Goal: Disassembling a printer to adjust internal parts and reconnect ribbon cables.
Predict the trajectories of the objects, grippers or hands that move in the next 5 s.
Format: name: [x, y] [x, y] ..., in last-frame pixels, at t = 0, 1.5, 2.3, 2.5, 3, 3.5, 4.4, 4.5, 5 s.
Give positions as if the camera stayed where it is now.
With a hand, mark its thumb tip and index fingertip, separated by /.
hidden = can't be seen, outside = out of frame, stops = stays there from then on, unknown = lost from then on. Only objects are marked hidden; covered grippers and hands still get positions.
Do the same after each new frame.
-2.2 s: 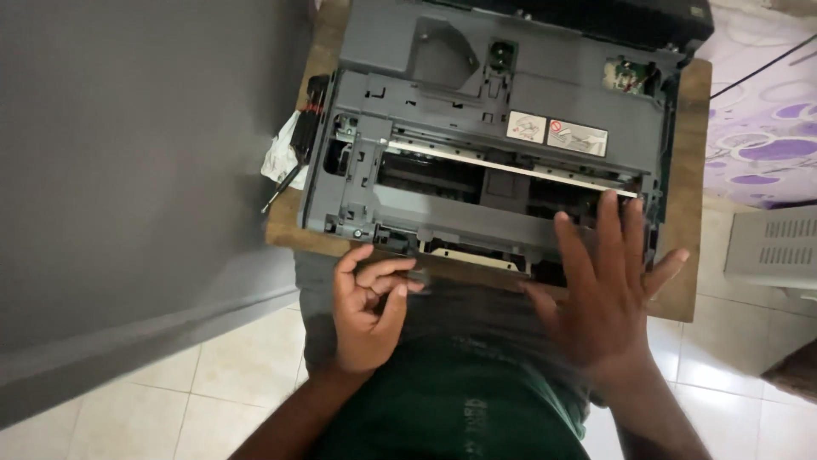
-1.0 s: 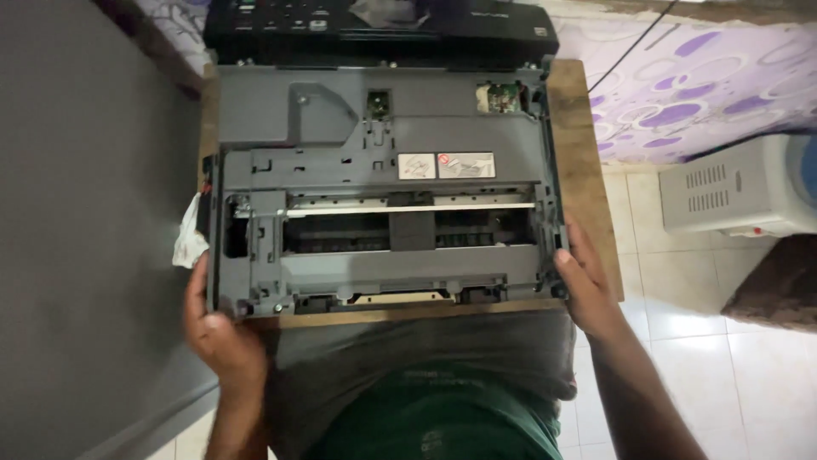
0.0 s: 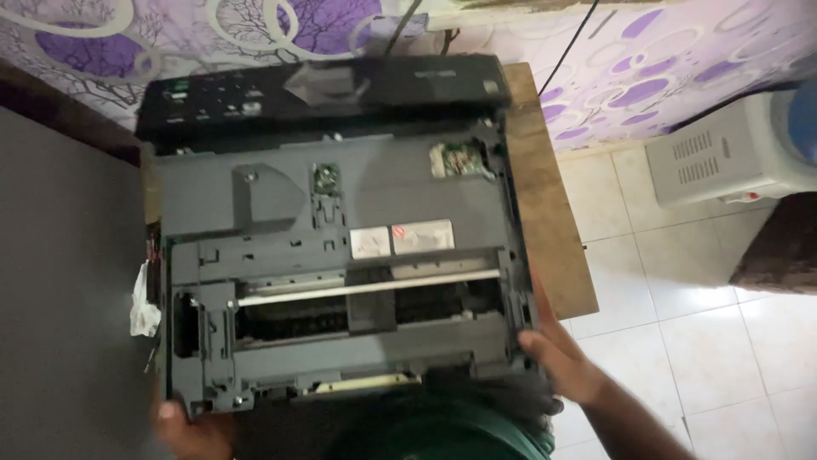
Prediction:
gray printer body with black control panel: [338, 236] [448, 227] [429, 238] [409, 245] [396, 251] [318, 227] [352, 279] [354, 286] [362, 273]
left hand: [175, 407]/[185, 415] [388, 360]/[306, 330] [309, 352]/[284, 287] [272, 342]/[246, 271] [260, 378]/[237, 304] [85, 293]/[115, 256] [205, 340]/[181, 305] [212, 323]/[181, 283] [198, 280]/[160, 250]
right hand: [524, 341]/[518, 267] [696, 197]/[678, 178] [595, 341]/[623, 329] [560, 364]/[572, 321] [556, 314]/[526, 315] [443, 372]/[443, 321] [575, 448]/[464, 431] outside/[451, 445] outside

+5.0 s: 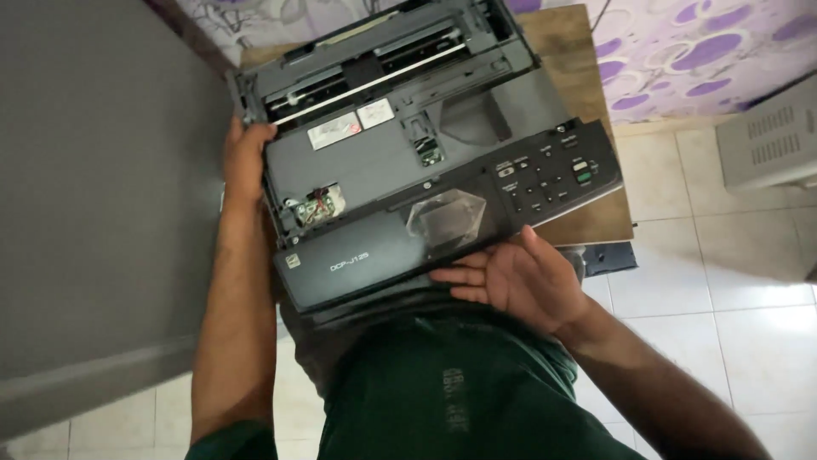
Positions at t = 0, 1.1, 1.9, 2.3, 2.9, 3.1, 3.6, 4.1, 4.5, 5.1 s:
gray printer body with black control panel: [408, 147] [413, 142] [413, 141] [414, 141] [398, 148] [400, 137] [403, 140] [401, 144] [423, 105] [420, 137]
left hand: [275, 128]/[247, 113] [266, 133]/[266, 107] [265, 131]/[258, 103] [282, 120]/[248, 105] [266, 127]/[247, 108] [249, 126]/[253, 104] [253, 125]/[257, 113] [263, 125]/[267, 119] [292, 180]/[291, 137] [285, 218]/[276, 176]
right hand: [531, 221]/[446, 237] [465, 260]/[452, 259] [462, 256]/[449, 257] [468, 269]/[459, 280] [473, 266]/[464, 265] [477, 249]/[460, 240] [464, 248]/[461, 237] [502, 246]/[491, 243] [686, 117]/[631, 80] [605, 178]/[578, 175]

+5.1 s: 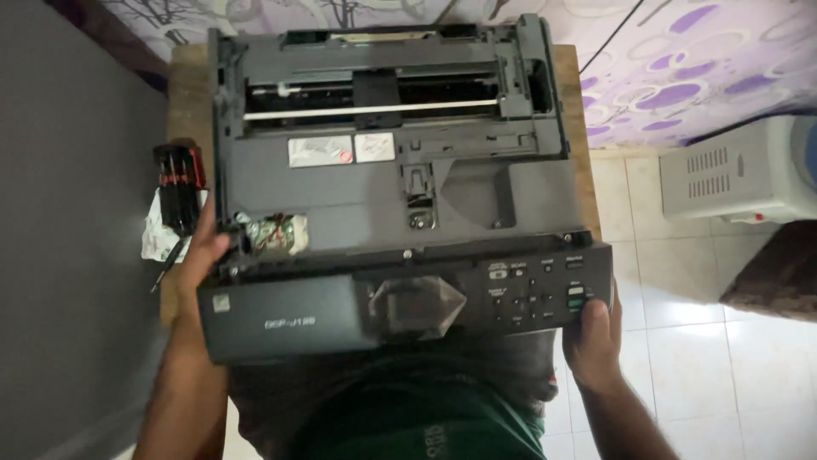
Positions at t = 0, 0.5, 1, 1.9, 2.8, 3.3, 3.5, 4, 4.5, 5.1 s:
gray printer body with black control panel: [398, 189] [398, 173] [390, 179] [374, 190] [370, 189] [370, 191] [371, 193] [382, 192] [389, 184] [386, 165]
left hand: [227, 245]/[221, 193] [359, 382]/[342, 261] [354, 371]/[341, 264] [210, 372]/[197, 272] [202, 379]/[196, 273] [181, 367]/[187, 272] [186, 367]/[185, 275] [299, 361]/[284, 262] [309, 332]/[285, 258] [343, 332]/[354, 238]
right hand: [595, 297]/[564, 277] [433, 351]/[463, 240] [422, 348]/[452, 244] [443, 330]/[435, 231] [442, 333]/[438, 232] [440, 331]/[431, 239] [437, 330]/[431, 241] [390, 334]/[386, 254] [385, 318]/[389, 247] [561, 228]/[562, 177]

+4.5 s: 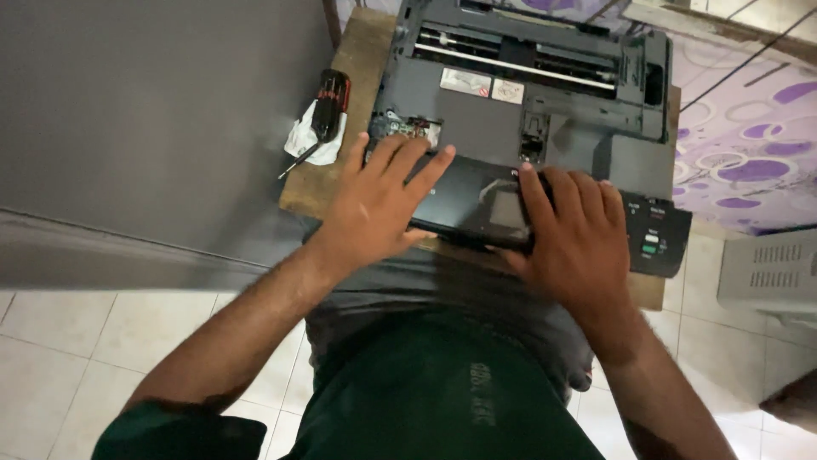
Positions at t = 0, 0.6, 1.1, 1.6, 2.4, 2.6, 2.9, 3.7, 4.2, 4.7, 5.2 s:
gray printer body with black control panel: [526, 134] [518, 130] [526, 131] [531, 137] [533, 164] [535, 164] [529, 174] [524, 178] [531, 173] stops
left hand: [421, 235]/[448, 150] [447, 245]/[497, 157] [457, 244]/[507, 158] [460, 264]/[497, 156] [372, 185]/[381, 127] [377, 180]/[385, 127] [372, 192]/[383, 132] [358, 214]/[351, 146] [356, 205]/[355, 166] [338, 196]/[342, 202] [352, 201]/[357, 174]
right hand: [494, 233]/[529, 164] [656, 212]/[666, 172] [665, 208]/[691, 161] [702, 283]/[702, 184] [725, 266]/[693, 224] [728, 267]/[694, 225] [722, 268]/[687, 231] [731, 267]/[686, 232] [739, 273]/[691, 230] [744, 275]/[685, 227] [732, 266]/[688, 224]

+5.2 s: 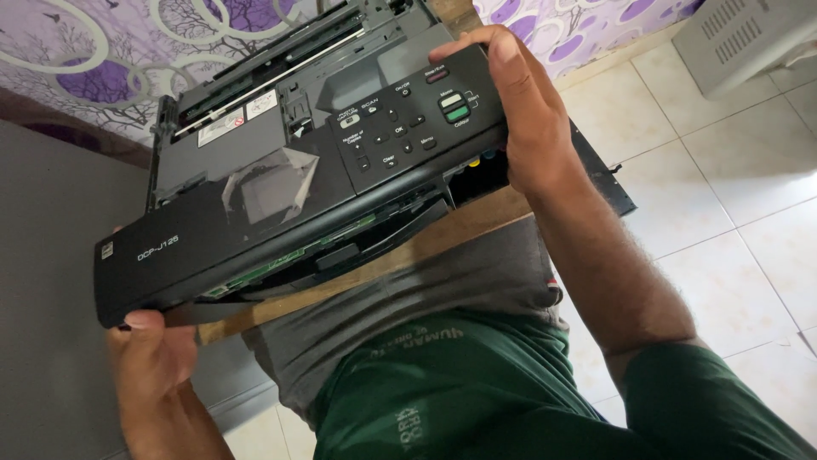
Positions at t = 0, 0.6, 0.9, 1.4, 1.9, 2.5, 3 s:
gray printer body with black control panel: [300, 138] [302, 145] [298, 145] [302, 145] [326, 145] [333, 126] [337, 128]
left hand: [137, 312]/[160, 274] [151, 317]/[116, 233] [152, 316]/[117, 231] [133, 317]/[114, 234] [149, 313]/[127, 234] [103, 296]/[103, 230] [15, 280]/[79, 215]
right hand: [507, 53]/[445, 51] [485, 125]/[453, 31] [482, 121]/[455, 22] [482, 110]/[457, 26] [489, 127]/[449, 35] [455, 114]/[421, 18] [418, 105]/outside

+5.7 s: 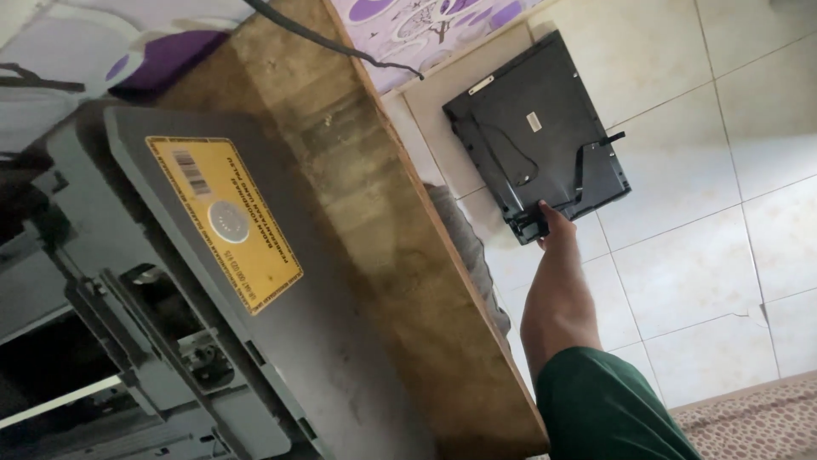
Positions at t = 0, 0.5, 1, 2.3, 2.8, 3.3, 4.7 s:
black scanner cover unit with ribbon cable: [536, 134] [535, 117] [546, 112] hidden hidden outside hidden
right hand: [541, 195]/[561, 220] [552, 181]/[556, 198] [571, 180]/[567, 175] unknown

